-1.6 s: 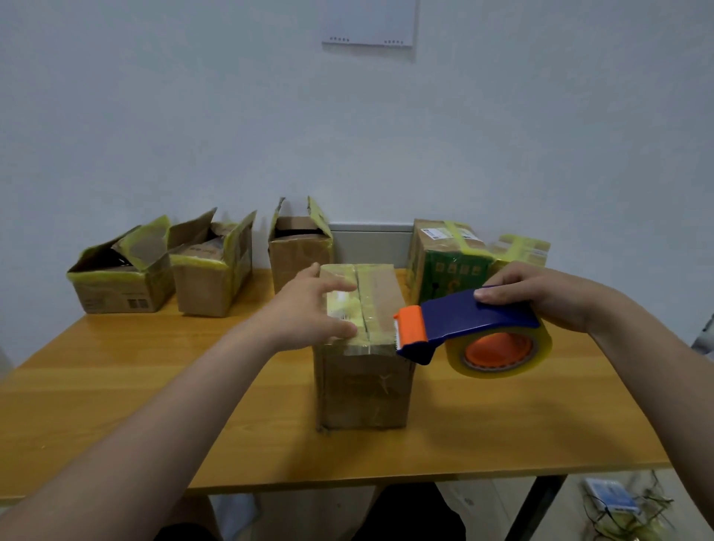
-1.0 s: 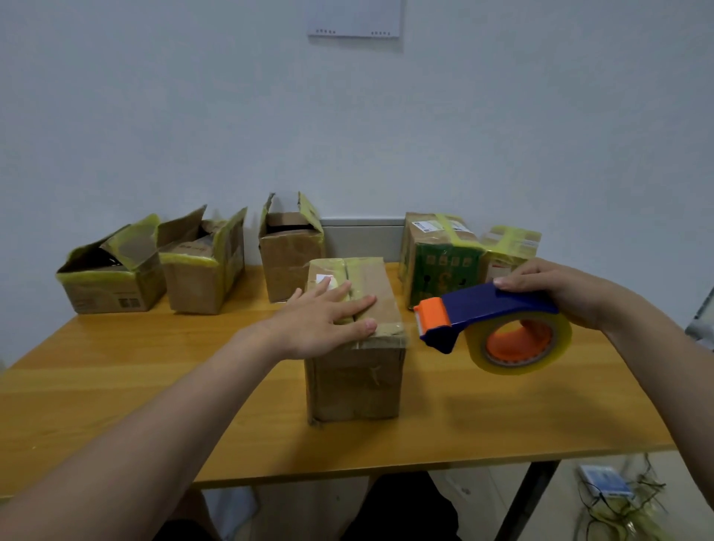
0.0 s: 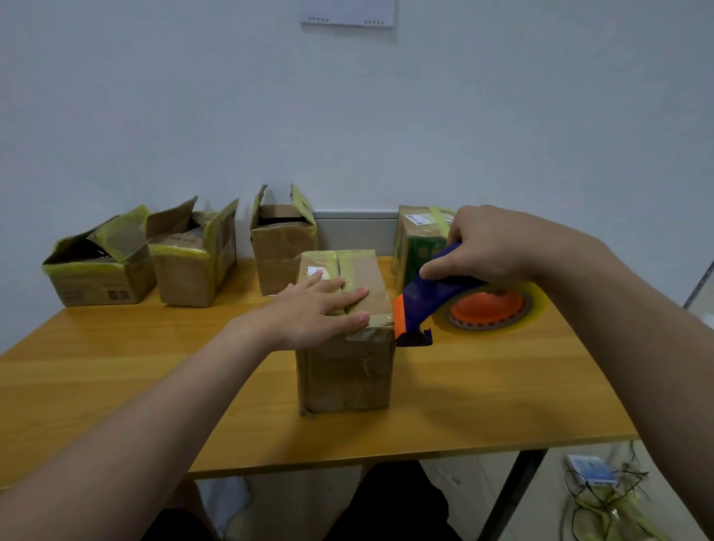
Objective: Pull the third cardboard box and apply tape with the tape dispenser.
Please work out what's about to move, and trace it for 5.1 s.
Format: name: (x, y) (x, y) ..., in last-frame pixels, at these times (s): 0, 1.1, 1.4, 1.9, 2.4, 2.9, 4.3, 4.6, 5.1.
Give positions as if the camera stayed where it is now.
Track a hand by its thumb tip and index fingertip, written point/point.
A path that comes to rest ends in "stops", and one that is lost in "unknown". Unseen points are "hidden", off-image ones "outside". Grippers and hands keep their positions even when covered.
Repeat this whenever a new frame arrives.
blue and orange tape dispenser: (469, 297) (435, 261) (402, 241) (352, 239) (356, 243) (354, 243) (357, 243) stops
brown cardboard box with white label: (346, 334) (344, 332) (339, 330) (337, 342) (335, 344) (334, 340) (340, 343) stops
left hand: (367, 314)/(370, 285) (397, 302)/(374, 265) (376, 307)/(344, 262) (337, 322)/(332, 284) (324, 336)/(324, 313) (307, 325)/(313, 320) (351, 339)/(346, 331) (368, 339)/(343, 337) (388, 351)/(341, 340)
right hand: (417, 275)/(451, 271) (434, 234)/(448, 266) (419, 209)/(411, 246) (382, 216)/(360, 228) (388, 219)/(365, 230) (385, 220)/(366, 237) (390, 220)/(369, 232) stops

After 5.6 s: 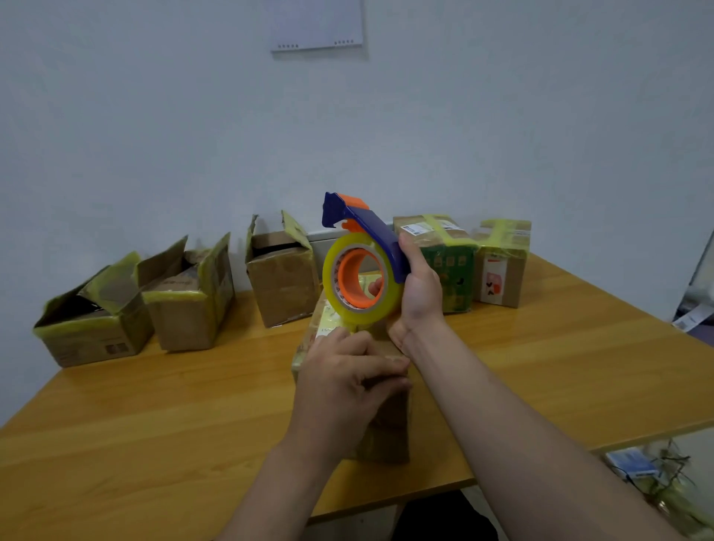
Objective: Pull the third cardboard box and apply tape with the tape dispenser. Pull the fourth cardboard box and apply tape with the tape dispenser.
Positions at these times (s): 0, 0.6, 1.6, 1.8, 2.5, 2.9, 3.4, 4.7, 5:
blue and orange tape dispenser: (364, 261) (389, 253) (426, 303) (422, 305) (367, 315) (366, 317) (377, 318) (384, 257) (376, 257)
brown cardboard box with white label: (359, 376) (355, 361) (373, 265) (376, 260) (359, 258) stops
cardboard box covered in yellow tape: (282, 273) (282, 273) (282, 273) (282, 273) (286, 274) (282, 284) (264, 326) (296, 376) (330, 380)
left hand: (409, 377)/(406, 359) (359, 407)/(328, 336) (379, 290)/(349, 258) (375, 284)/(355, 248) (322, 248)/(287, 240) (320, 262)/(281, 262) (300, 312)/(275, 314) (269, 336)/(282, 308) (288, 328)/(311, 307)
right hand: (399, 237)/(375, 247) (431, 234)/(406, 249) (452, 301)/(436, 305) (448, 302)/(431, 306) (389, 303)/(373, 309) (387, 304)/(370, 309) (403, 302)/(385, 306) (396, 211)/(373, 231) (395, 214)/(375, 233)

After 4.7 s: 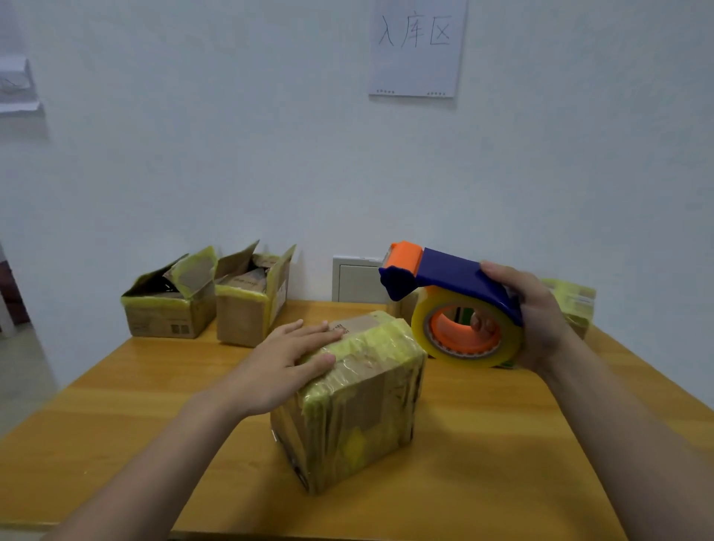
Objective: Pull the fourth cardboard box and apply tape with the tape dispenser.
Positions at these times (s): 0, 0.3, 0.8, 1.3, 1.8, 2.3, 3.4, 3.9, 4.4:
blue and orange tape dispenser: (457, 303) (452, 303) (464, 303) (458, 309) (444, 323) (443, 321) (449, 320) (448, 321) (444, 321)
cardboard box covered in yellow tape: (350, 396) (384, 408) (401, 410) (399, 408) (403, 412) stops
left hand: (335, 353)/(347, 329) (356, 351)/(377, 335) (361, 348)/(372, 342) (360, 350)/(376, 339) (372, 361)/(382, 346) (366, 311)/(374, 318) (358, 336)/(382, 331) (368, 337)/(380, 330) (364, 335)/(375, 333)
right hand: (480, 265)/(450, 277) (479, 267)/(455, 281) (483, 264)/(460, 280) (468, 265)/(451, 281) (449, 281)/(443, 295) (452, 284)/(442, 301) (470, 284)/(446, 298) (463, 292)/(442, 298) (464, 292)/(446, 309)

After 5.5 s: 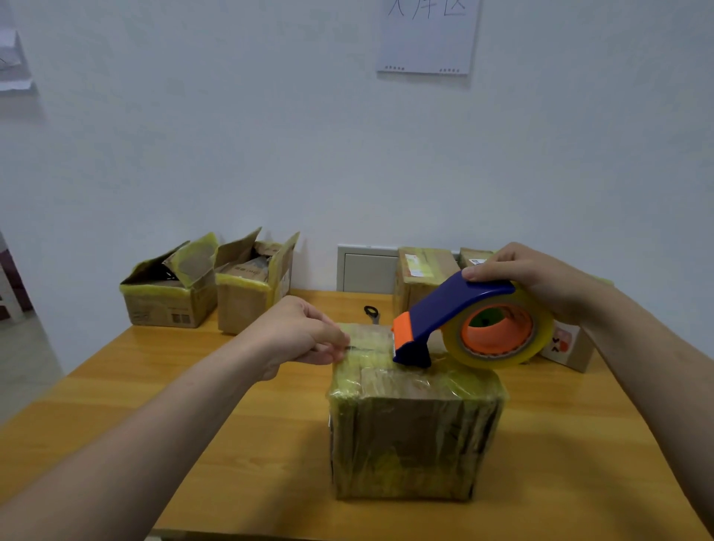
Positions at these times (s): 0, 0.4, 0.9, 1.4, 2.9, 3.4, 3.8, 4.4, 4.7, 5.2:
blue and orange tape dispenser: (480, 318) (477, 314) (475, 318) (474, 322) (400, 316) (418, 316) (440, 330) (477, 332) (476, 338) (487, 345)
cardboard box covered in yellow tape: (413, 411) (413, 411) (413, 411) (413, 411) (348, 397) stops
left hand: (348, 341)/(342, 346) (347, 343)/(338, 345) (347, 345)/(332, 347) (307, 331)/(313, 323) (330, 378)/(334, 312) (344, 377)/(333, 309) (362, 386)/(340, 309) (381, 399)/(365, 318) (404, 402)/(380, 315) (418, 419)/(393, 324)
right hand: (465, 272)/(478, 299) (453, 265)/(469, 291) (449, 271)/(466, 293) (446, 272)/(470, 295) (395, 261)/(393, 282) (412, 261)/(411, 286) (434, 272)/(431, 292) (467, 281)/(461, 298) (466, 280)/(460, 305) (483, 296)/(473, 311)

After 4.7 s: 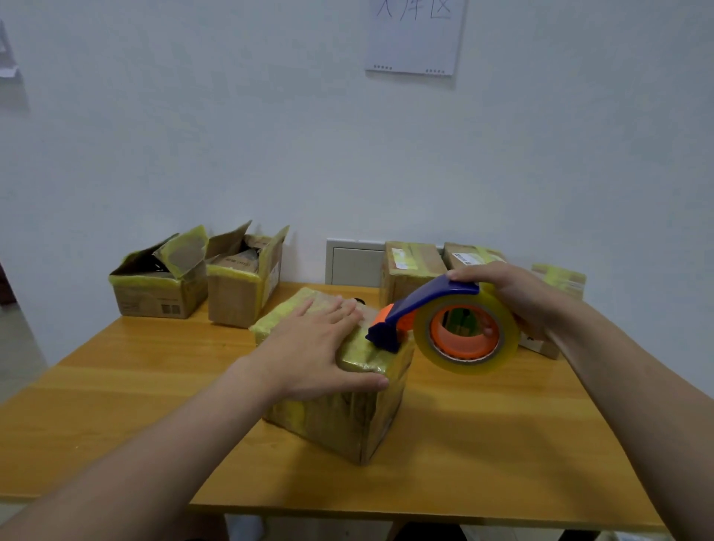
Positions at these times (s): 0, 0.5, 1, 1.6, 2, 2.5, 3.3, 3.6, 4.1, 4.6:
blue and orange tape dispenser: (453, 321) (462, 328) (479, 337) (494, 359) (492, 362) (488, 377) (499, 341) (486, 317) (469, 287) (463, 295)
left hand: (387, 378)/(366, 302) (399, 394)/(378, 310) (411, 407)/(395, 309) (416, 408)/(399, 312) (421, 410)/(399, 311) (419, 412)/(399, 312) (434, 409)/(423, 340) (437, 403)/(425, 345) (415, 331)/(378, 294) (426, 328)/(376, 299)
right hand: (445, 268)/(439, 291) (459, 282)/(451, 298) (475, 290)/(465, 306) (508, 319)/(491, 342) (487, 317)/(483, 346) (455, 343)/(486, 363) (496, 294)/(513, 328) (499, 273)/(501, 313) (487, 258)/(473, 276) (484, 269)/(467, 285)

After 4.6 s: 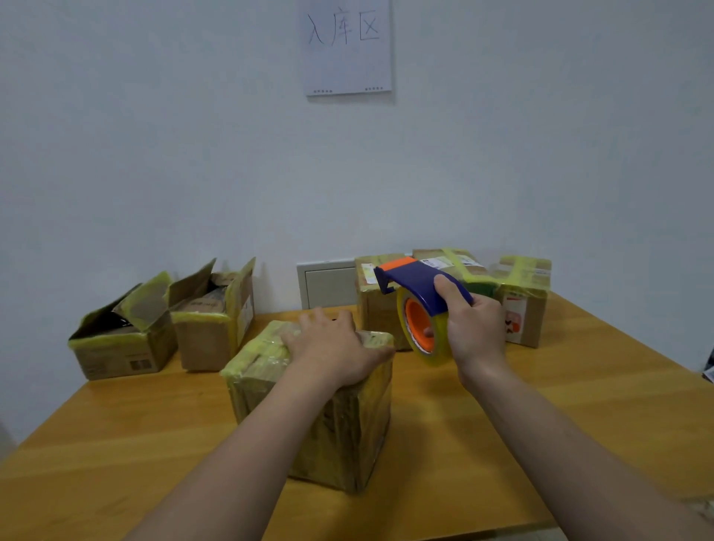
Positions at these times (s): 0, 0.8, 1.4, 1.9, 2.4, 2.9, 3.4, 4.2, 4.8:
blue and orange tape dispenser: (426, 306) (411, 293) (349, 299) (342, 306) (341, 308) (349, 309) (391, 300) (401, 304) (422, 318)
cardboard box covered in yellow tape: (315, 403) (309, 405) (305, 405) (306, 407) (310, 406) (316, 406) (312, 400) (363, 387) (359, 401)
left hand: (398, 344)/(346, 322) (371, 417)/(369, 333) (331, 391)/(306, 330) (290, 351)/(272, 337) (263, 359)/(269, 341) (264, 355)/(279, 344) (380, 379)/(341, 346) (358, 395)/(376, 360) (317, 298)/(331, 315)
right hand: (442, 277)/(429, 294) (431, 266)/(419, 282) (365, 270)/(351, 290) (356, 283)/(345, 298) (357, 289)/(350, 299) (372, 281)/(355, 296) (420, 283)/(403, 288) (425, 271)/(410, 297) (449, 290)/(433, 310)

